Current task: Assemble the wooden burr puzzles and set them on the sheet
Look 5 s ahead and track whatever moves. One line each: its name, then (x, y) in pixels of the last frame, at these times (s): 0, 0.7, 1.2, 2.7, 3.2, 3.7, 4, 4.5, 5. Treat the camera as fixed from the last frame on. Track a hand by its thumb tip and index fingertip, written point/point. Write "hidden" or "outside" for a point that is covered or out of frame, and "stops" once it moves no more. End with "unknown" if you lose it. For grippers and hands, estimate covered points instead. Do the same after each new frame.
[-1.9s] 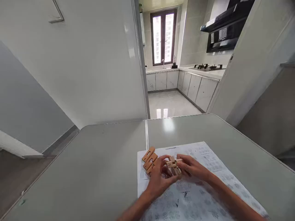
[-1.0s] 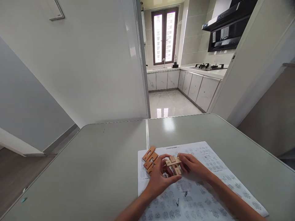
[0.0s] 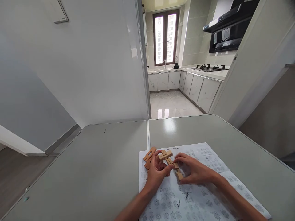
small light wooden burr puzzle: (170, 161) (174, 164) (177, 166) (177, 167) (175, 164) (176, 166) (176, 165) (198, 141) (204, 143)
flat notched wooden piece: (152, 169) (152, 169) (152, 169) (152, 169) (152, 169) (152, 169) (152, 169) (157, 169) (161, 169)
flat notched wooden piece: (150, 163) (150, 163) (150, 163) (150, 163) (150, 163) (150, 163) (150, 163) (155, 162) (158, 161)
left hand: (173, 165)/(163, 153) (180, 175)/(170, 157) (183, 180)/(175, 160) (185, 182)/(175, 160) (183, 177)/(174, 158) (183, 178)/(173, 159) (181, 176)/(172, 156) (164, 163)/(161, 151) (162, 163)/(157, 149)
right hand: (181, 183)/(175, 167) (183, 163)/(171, 164) (182, 162)/(174, 167) (179, 164)/(174, 163) (181, 158)/(172, 160) (179, 159)/(183, 169) (179, 158)/(183, 169) (196, 142)/(196, 146) (202, 141)/(202, 145)

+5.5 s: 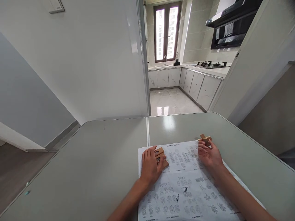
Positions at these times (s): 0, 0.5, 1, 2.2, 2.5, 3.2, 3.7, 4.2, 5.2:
flat wooden piece with closed slot: (158, 153) (160, 154) (159, 150) (156, 146) (160, 148) (161, 146) (165, 149) (173, 154) (167, 151)
flat notched wooden piece: (164, 165) (164, 168) (163, 170) (165, 166) (169, 155) (170, 150) (170, 153) (168, 151) (165, 152)
left hand: (162, 156)/(158, 148) (160, 154)/(156, 155) (157, 149)/(159, 154) (153, 147)/(156, 149) (157, 150)/(160, 148) (162, 155)/(161, 143) (163, 157)/(165, 145) (170, 163)/(175, 150) (165, 158)/(168, 150)
right hand: (206, 137)/(205, 141) (174, 157)/(175, 159) (170, 170)/(166, 166) (171, 162)/(175, 167) (175, 154)/(175, 160) (177, 151)/(178, 157) (174, 155)/(174, 160) (171, 159)/(172, 162) (169, 163)/(172, 167)

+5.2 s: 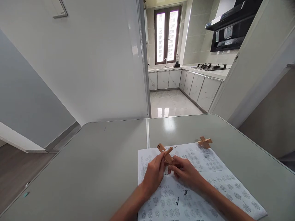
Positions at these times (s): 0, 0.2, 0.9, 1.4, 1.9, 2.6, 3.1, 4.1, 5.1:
flat wooden piece with closed slot: (167, 153) (157, 147) (155, 149) (162, 153) (165, 156) (167, 157) (169, 160) (171, 164) (172, 151)
flat notched wooden piece: (165, 154) (157, 149) (156, 151) (161, 153) (164, 154) (167, 155) (169, 158) (169, 159) (172, 152)
flat notched wooden piece: (163, 162) (163, 162) (167, 159) (173, 146) (173, 152) (171, 155) (171, 160) (171, 163) (172, 151)
left hand: (164, 161)/(167, 152) (157, 151)/(159, 146) (159, 152)/(156, 147) (168, 162)/(163, 152) (171, 166)/(166, 155) (168, 161)/(168, 155) (168, 161)/(163, 147) (174, 171)/(167, 150) (162, 154)/(163, 149)
right hand: (169, 165)/(171, 169) (169, 166)/(170, 167) (170, 161)/(167, 158) (178, 150)/(175, 150) (179, 153)/(173, 153) (176, 155)/(172, 157) (176, 156)/(173, 159) (172, 161)/(172, 160) (176, 156)/(172, 156)

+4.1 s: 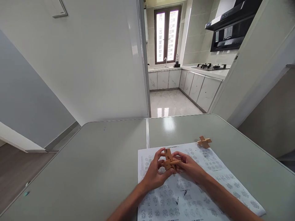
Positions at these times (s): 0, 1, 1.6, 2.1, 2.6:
flat wooden piece with closed slot: (171, 163) (172, 151) (186, 139) (190, 139) (190, 139)
flat notched wooden piece: (169, 158) (172, 152) (185, 139) (190, 139) (190, 139)
flat notched wooden piece: (171, 163) (172, 151) (186, 139) (191, 140) (190, 139)
left hand: (174, 171)/(167, 150) (162, 153)/(163, 149) (162, 153)/(164, 154) stops
right hand: (172, 160)/(172, 160) (176, 156)/(172, 156) (186, 145)/(187, 142) (189, 144)/(189, 141) (186, 144)/(185, 145)

